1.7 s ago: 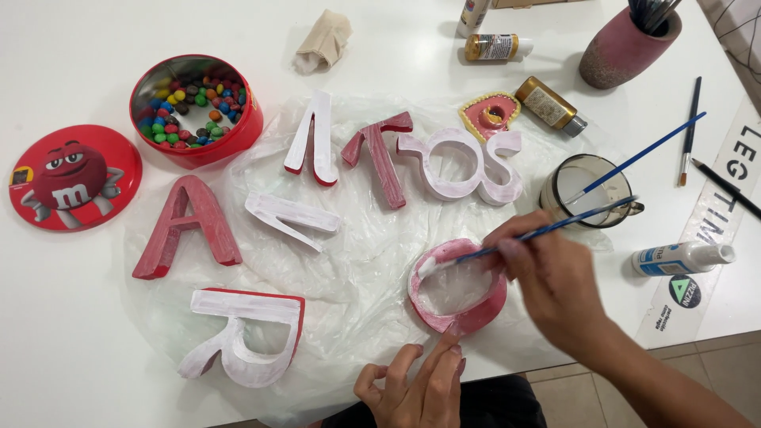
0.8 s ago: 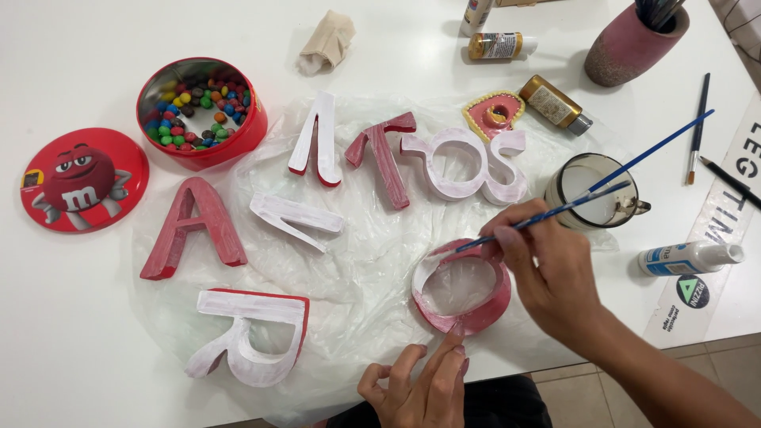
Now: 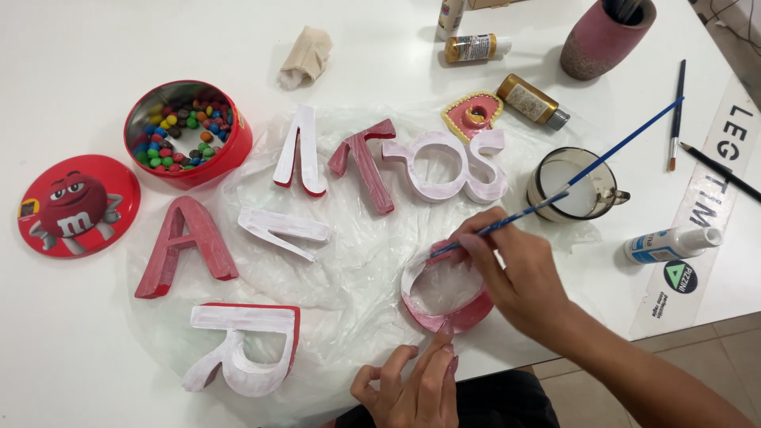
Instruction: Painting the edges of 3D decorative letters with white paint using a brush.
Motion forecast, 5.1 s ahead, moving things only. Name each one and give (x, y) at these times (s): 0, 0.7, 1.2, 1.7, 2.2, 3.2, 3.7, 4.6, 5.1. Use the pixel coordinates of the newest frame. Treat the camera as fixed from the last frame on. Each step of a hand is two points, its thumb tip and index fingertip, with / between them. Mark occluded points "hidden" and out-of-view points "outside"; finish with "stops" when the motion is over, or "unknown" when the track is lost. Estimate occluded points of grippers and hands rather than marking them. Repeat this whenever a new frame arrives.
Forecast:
blue paintbrush with white paint smears: (496, 226) (527, 221) (519, 237) (545, 225) (491, 254) (480, 285) (462, 346) (543, 224) (534, 231)
right hand: (474, 235)/(466, 239) (501, 229)/(492, 232) (496, 241)/(483, 242) (515, 228)/(508, 232) (454, 256)/(464, 260) (437, 283)/(448, 287) (429, 334)/(441, 334) (521, 227)/(504, 233) (505, 238)/(494, 238)

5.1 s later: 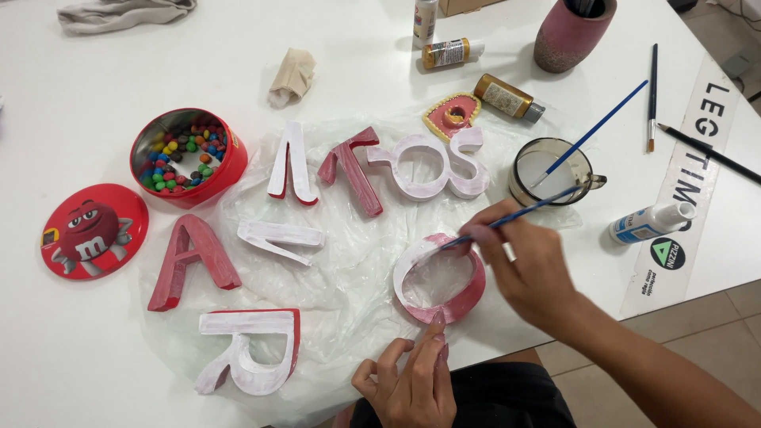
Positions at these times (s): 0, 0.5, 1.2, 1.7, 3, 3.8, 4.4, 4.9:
blue paintbrush with white paint smears: (508, 219) (513, 217) (502, 213) (519, 216) (545, 235) (579, 259) (546, 320) (563, 225)
right hand: (481, 227)/(473, 229) (492, 223)/(487, 223) (485, 215)/(479, 217) (497, 216)/(489, 220) (516, 228)/(516, 235) (538, 248)/(528, 264) (507, 300)/(512, 300) (538, 222)/(525, 237)

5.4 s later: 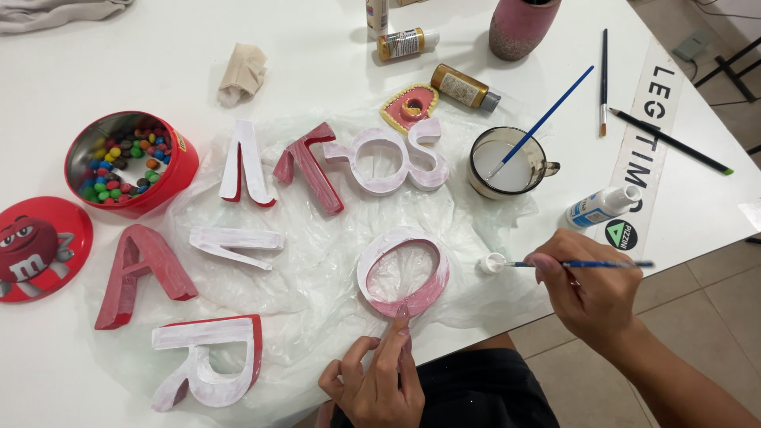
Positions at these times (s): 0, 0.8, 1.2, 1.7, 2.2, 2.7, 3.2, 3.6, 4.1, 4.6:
blue paintbrush with white paint smears: (571, 264) (532, 224) (510, 233) (514, 235) (520, 250) (513, 238) (500, 237) (498, 229) (500, 313) (488, 218)
right hand: (538, 253)/(535, 269) (508, 232)/(493, 243) (487, 244)/(476, 254) (486, 247)/(473, 257) (483, 260)/(475, 264) (476, 255)/(488, 267) (474, 249)/(476, 261) (474, 241)/(479, 252) (463, 294)/(468, 290) (458, 225)/(460, 225)

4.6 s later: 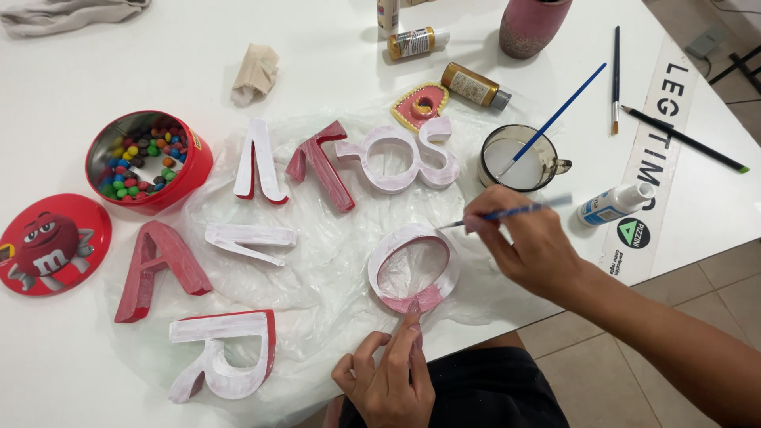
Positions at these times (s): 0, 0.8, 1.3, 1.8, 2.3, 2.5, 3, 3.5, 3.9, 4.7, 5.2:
blue paintbrush with white paint smears: (499, 214) (494, 241) (483, 238) (487, 231) (454, 219) (458, 210) (465, 287) (456, 300) (461, 309) (434, 230) (442, 191)
right hand: (470, 221)/(471, 222) (449, 237)/(455, 238) (443, 234)/(451, 237) (445, 229)/(452, 236) (418, 231)/(419, 233) (421, 221)/(428, 223) (424, 276)/(418, 263) (427, 284)/(419, 273) (439, 299)/(426, 282) (428, 229)/(418, 241) (426, 203)/(421, 215)

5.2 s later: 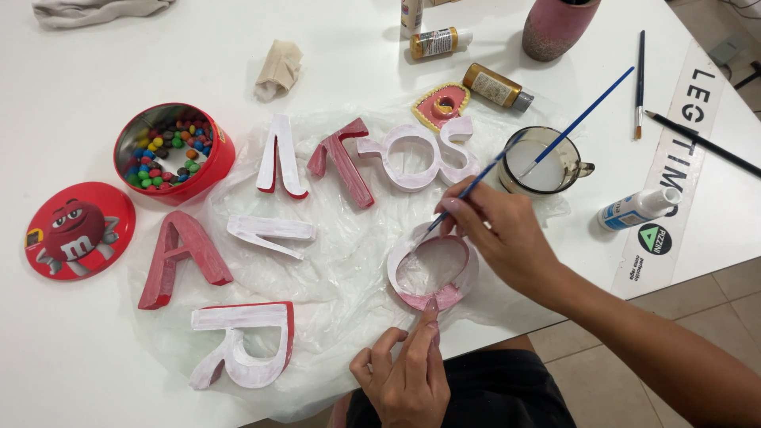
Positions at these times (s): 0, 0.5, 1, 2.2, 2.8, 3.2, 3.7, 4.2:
blue paintbrush with white paint smears: (467, 190) (490, 194) (459, 210) (472, 192) (449, 205) (445, 193) (482, 197) (506, 195)
right hand: (451, 202)/(444, 214) (455, 210)/(455, 216) (437, 225)/(431, 232) (446, 210)/(444, 210) (431, 219)/(426, 232) (428, 211)/(424, 221) (458, 207)/(450, 212) (479, 204)/(476, 205)

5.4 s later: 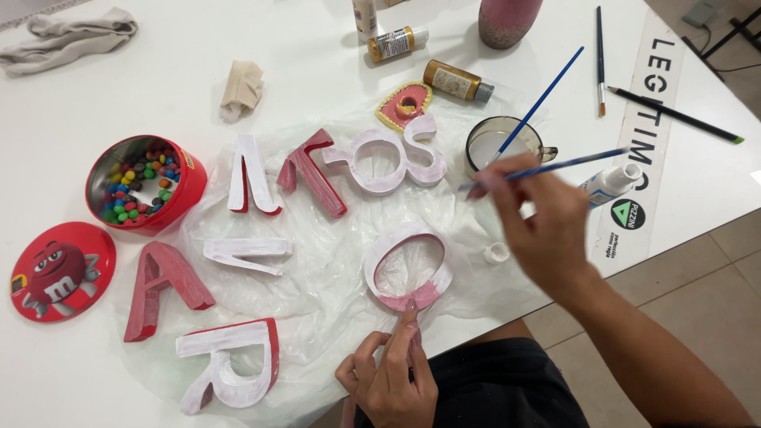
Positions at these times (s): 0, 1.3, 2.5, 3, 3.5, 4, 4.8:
blue paintbrush with white paint smears: (535, 171) (473, 180) (499, 197) (468, 215) (457, 216) (448, 193) (430, 201)
right hand: (486, 174)/(485, 181) (449, 189)/(441, 201) (465, 204)/(461, 209) (441, 217)/(439, 218) (432, 224)/(428, 221) (423, 206)/(423, 217) (411, 212)/(415, 222)

